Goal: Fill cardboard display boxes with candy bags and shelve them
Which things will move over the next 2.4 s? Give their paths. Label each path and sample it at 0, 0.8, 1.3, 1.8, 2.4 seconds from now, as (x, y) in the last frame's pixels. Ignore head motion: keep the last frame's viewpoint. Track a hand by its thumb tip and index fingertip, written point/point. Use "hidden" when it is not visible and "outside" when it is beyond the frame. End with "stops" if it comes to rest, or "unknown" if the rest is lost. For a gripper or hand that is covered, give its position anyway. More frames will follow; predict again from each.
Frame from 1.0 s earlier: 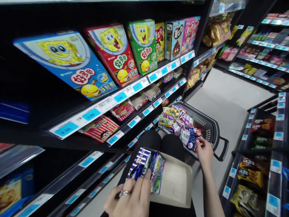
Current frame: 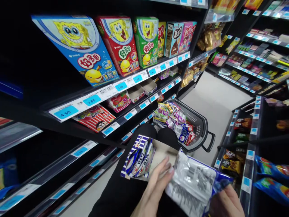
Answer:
blueberry gummy candy bag: (195, 184) (184, 192) (184, 196) (187, 196) (187, 200)
left hand: (175, 213)/(171, 173) (170, 208)/(171, 178) (174, 205)/(180, 197) (169, 197)/(170, 189) (167, 193)/(159, 206)
right hand: (214, 184)/(205, 173) (202, 203)/(200, 187) (206, 203)/(202, 202) (205, 195)/(204, 201) (204, 202)/(206, 202)

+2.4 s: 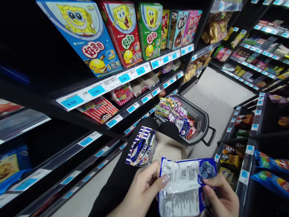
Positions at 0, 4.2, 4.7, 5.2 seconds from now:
blueberry gummy candy bag: (186, 186) (190, 203) (191, 196) (184, 200)
left hand: (169, 176)/(161, 187) (157, 189)/(173, 182) (176, 185)/(172, 182) (184, 215)/(180, 185)

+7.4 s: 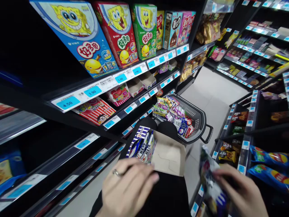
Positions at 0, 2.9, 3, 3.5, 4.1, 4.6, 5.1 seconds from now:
blueberry gummy candy bag: (213, 184) (180, 129) stops
blueberry gummy candy bag: hidden (180, 184) (180, 184) (182, 188) (180, 191) stops
left hand: (150, 167)/(151, 164) (155, 171)/(158, 181) (154, 170)/(158, 177) (169, 213)/(171, 183) (157, 192)/(164, 189) (160, 182)/(163, 183) (157, 183)/(160, 189)
right hand: (213, 174)/(211, 173) (197, 182)/(196, 171) (197, 182)/(196, 171) (194, 199)/(197, 175) (194, 210)/(199, 184) (203, 202)/(203, 190) (206, 188)/(202, 191)

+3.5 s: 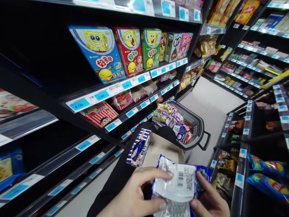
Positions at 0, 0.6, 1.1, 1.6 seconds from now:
left hand: (167, 206)/(169, 180) (157, 184)/(163, 183) (160, 176)/(162, 178) (157, 179)/(159, 184)
right hand: (191, 199)/(194, 176) (190, 205)/(195, 181) (197, 196)/(198, 185) (200, 184)/(197, 188)

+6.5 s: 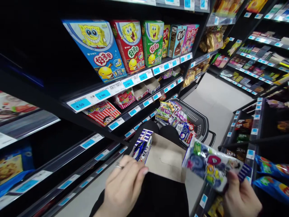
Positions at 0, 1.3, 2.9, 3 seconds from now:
blueberry gummy candy bag: (214, 166) (182, 128) stops
blueberry gummy candy bag: hidden (175, 163) (182, 188) (180, 187)
left hand: (145, 164)/(146, 173) (184, 187)/(188, 189) (167, 173)/(166, 183) (166, 171)/(164, 183)
right hand: (225, 173)/(224, 170) (184, 169)/(177, 165) unknown

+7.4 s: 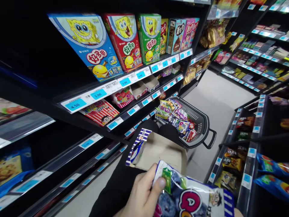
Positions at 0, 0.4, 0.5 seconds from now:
blueberry gummy candy bag: (192, 198) (194, 181) (200, 152)
left hand: (162, 175)/(163, 185) (155, 172)/(159, 178) (149, 163)/(152, 162)

